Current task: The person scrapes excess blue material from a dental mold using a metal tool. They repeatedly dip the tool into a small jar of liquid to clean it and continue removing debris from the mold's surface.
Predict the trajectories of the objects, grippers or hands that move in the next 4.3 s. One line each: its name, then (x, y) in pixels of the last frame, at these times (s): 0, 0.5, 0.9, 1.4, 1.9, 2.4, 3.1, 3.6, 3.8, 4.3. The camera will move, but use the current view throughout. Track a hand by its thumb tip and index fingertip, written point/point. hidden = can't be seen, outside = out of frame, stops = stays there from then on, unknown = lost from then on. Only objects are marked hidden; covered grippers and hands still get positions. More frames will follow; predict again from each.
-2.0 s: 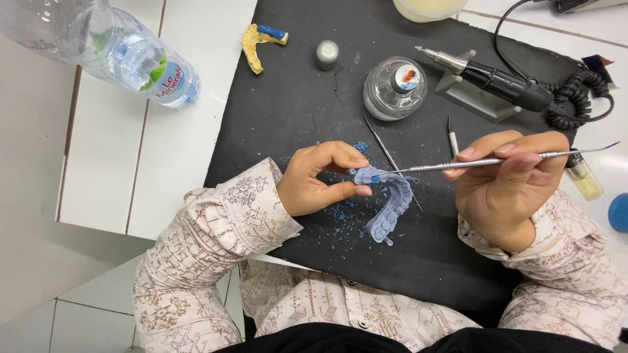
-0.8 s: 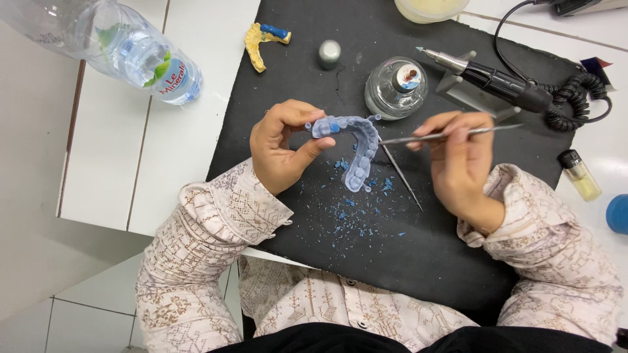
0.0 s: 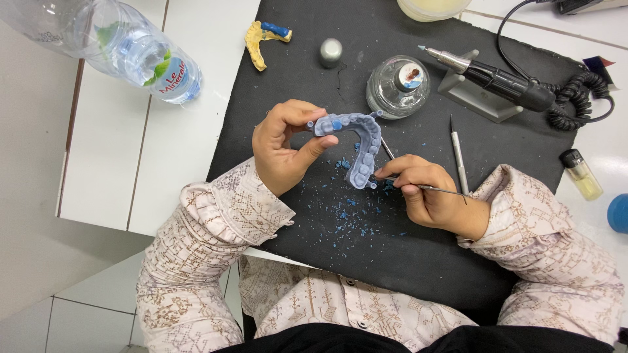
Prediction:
double-ended metal wax carving tool: (424, 186) (423, 182) (433, 167) (426, 164) (450, 159) (440, 154) (489, 121) (485, 114) (478, 108) (475, 106)
right hand: (402, 186)/(401, 180) (403, 183)/(400, 175) (430, 170)/(426, 160) (422, 167)/(418, 159) (458, 164)/(453, 156) (441, 154)/(436, 147) (502, 132)/(513, 121) (493, 123)/(502, 113) (482, 115)/(491, 106) (477, 115)/(487, 103)

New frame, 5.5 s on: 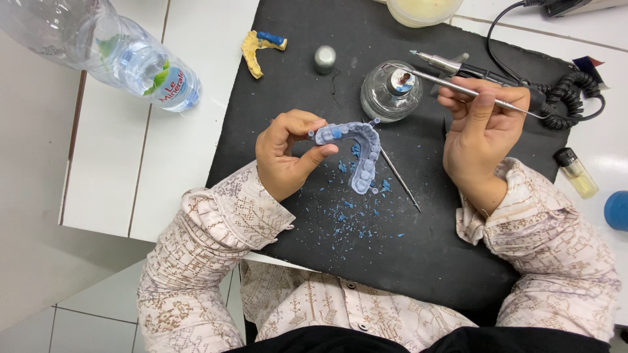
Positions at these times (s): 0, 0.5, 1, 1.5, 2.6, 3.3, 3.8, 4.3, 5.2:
blue dental arch model: (367, 141) (367, 142) (367, 142) (368, 144) (390, 191) (391, 192) (390, 191) (390, 189) (378, 164)
double-ended metal wax carving tool: (471, 93) (477, 96) (494, 101) (501, 101) (477, 207) (477, 205) (482, 203) (512, 183) (480, 122)
left hand: (332, 149)/(316, 128) (333, 150)/(317, 129) (333, 150)/(315, 129) (335, 151)/(316, 132) (356, 192)/(347, 168) (357, 194)/(348, 168) (356, 194)/(347, 169) (356, 192)/(346, 168) (343, 167)/(330, 147)
right hand: (487, 94)/(487, 94) (493, 97)/(493, 97) (511, 105)/(517, 97) (520, 108)/(522, 101) (509, 229)/(504, 202) (510, 228)/(506, 202) (511, 223)/(508, 197) (558, 202)/(550, 179) (498, 136)/(504, 121)

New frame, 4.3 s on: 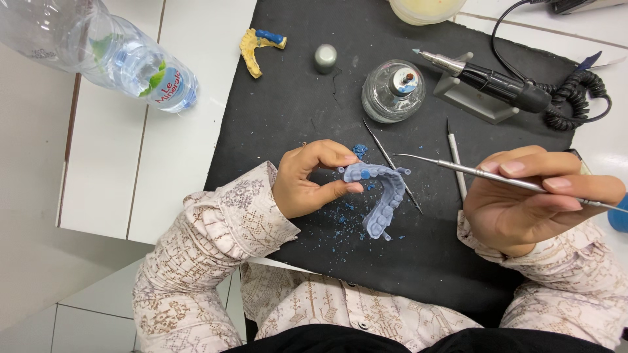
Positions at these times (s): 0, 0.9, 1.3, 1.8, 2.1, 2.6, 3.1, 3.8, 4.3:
blue dental arch model: (391, 186) (379, 161) (375, 151) (370, 145) (369, 141) (370, 142) (369, 143) (392, 178) (399, 197)
double-ended metal wax carving tool: (518, 183) (487, 117) (485, 122) (472, 132) (425, 188) (421, 196) (419, 192) (521, 157) (501, 187)
left hand: (356, 189)/(345, 164) (343, 163)/(330, 142) (338, 155)/(323, 133) (333, 148)/(318, 130) (332, 146)/(314, 128) (333, 148)/(316, 128) (333, 149)/(315, 128) (355, 181)/(343, 158) (363, 200)/(354, 174)
right hand: (566, 204)/(558, 179) (505, 133)/(513, 117) (498, 138)/(511, 123) (484, 141)/(499, 124) (424, 181)/(431, 180) (401, 188)/(404, 188) (402, 184)/(400, 182) (571, 171)/(577, 150) (542, 195)/(544, 174)

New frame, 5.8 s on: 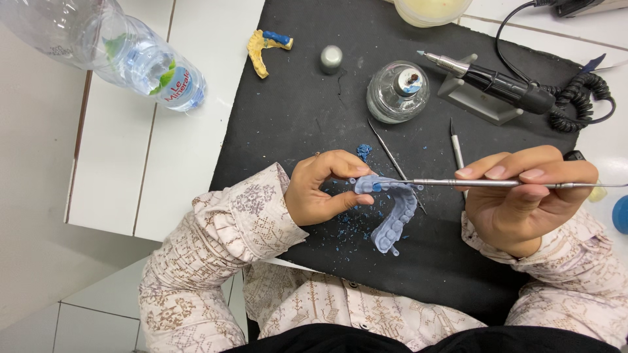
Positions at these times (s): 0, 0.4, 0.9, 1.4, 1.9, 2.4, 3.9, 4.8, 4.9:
blue dental arch model: (402, 199) (399, 193) (377, 152) (375, 150) (374, 149) (377, 151) (371, 141) (404, 197) (404, 198)
double-ended metal wax carving tool: (498, 183) (532, 144) (492, 127) (485, 128) (474, 117) (476, 117) (428, 184) (513, 187) (509, 189)
left hand: (367, 203)/(359, 175) (367, 196)/(358, 170) (344, 155)/(333, 130) (343, 154)/(332, 131) (341, 152)/(330, 131) (343, 156)/(332, 133) (336, 148)/(323, 128) (366, 199)/(365, 175) (366, 201)/(364, 176)
right hand: (536, 191)/(540, 171) (552, 158)/(558, 140) (500, 146)/(514, 131) (491, 146)/(504, 132) (479, 129)/(489, 120) (481, 128)/(490, 120) (413, 181)/(413, 181) (561, 197)/(552, 177) (544, 196)/(538, 176)

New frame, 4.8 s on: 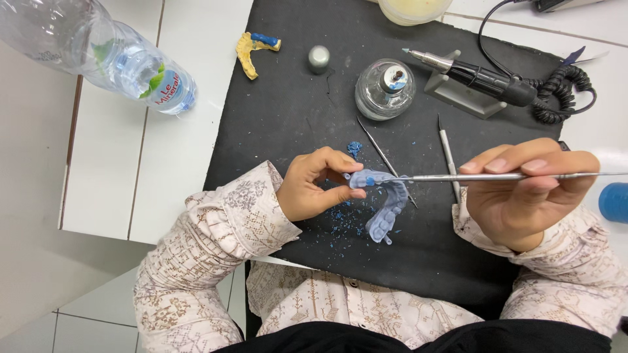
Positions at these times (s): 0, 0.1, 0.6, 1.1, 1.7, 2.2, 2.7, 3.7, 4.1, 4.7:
blue dental arch model: (394, 191) (395, 192) (393, 192) (393, 193) (392, 194) (393, 194) (366, 157) (364, 138) (358, 131) (358, 131)
double-ended metal wax carving tool: (500, 176) (496, 178) (492, 175) (492, 175) (490, 176) (494, 177) (505, 102) (485, 114) (436, 170) (429, 162)
left hand: (358, 195)/(355, 170) (357, 196)/(355, 172) (357, 198)/(354, 172) (356, 197)/(353, 172) (355, 199)/(353, 174) (356, 199)/(353, 173) (330, 156)/(324, 134) (331, 142)/(317, 121) (325, 135)/(313, 117) (325, 135)/(313, 118)
right hand: (547, 184)/(537, 165) (530, 183)/(524, 164) (526, 183)/(520, 161) (525, 182)/(519, 161) (520, 184)/(517, 162) (529, 185)/(525, 163) (531, 118)/(533, 103) (503, 126)/(508, 112) (432, 163)/(436, 166) (428, 156)/(425, 159)

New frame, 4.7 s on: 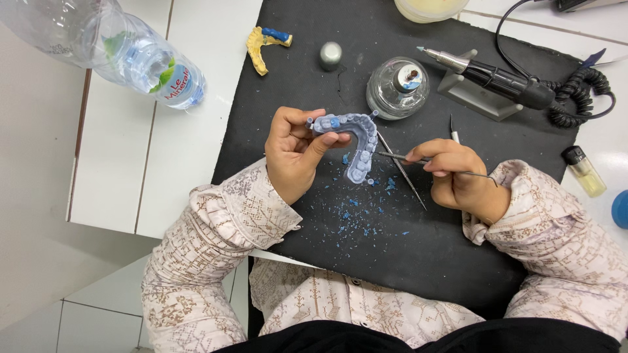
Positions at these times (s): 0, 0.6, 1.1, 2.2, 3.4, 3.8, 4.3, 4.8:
blue dental arch model: (364, 132) (365, 136) (365, 135) (389, 164) (398, 185) (398, 186) (399, 185) (371, 155)
double-ended metal wax carving tool: (435, 165) (437, 157) (443, 156) (497, 106) (486, 179) (485, 180) (488, 179) (444, 140)
left hand: (330, 136)/(319, 118) (332, 138)/(321, 121) (332, 139)/(321, 122) (354, 169)/(345, 151) (360, 187)/(352, 168) (362, 188)/(354, 169) (362, 188)/(354, 169) (335, 151)/(332, 129)
right hand: (434, 158)/(430, 161) (438, 155)/(435, 152) (452, 155)/(450, 150) (523, 119)/(526, 104) (524, 191)/(514, 169) (525, 189)/(515, 169) (533, 190)/(520, 169) (468, 144)/(467, 133)

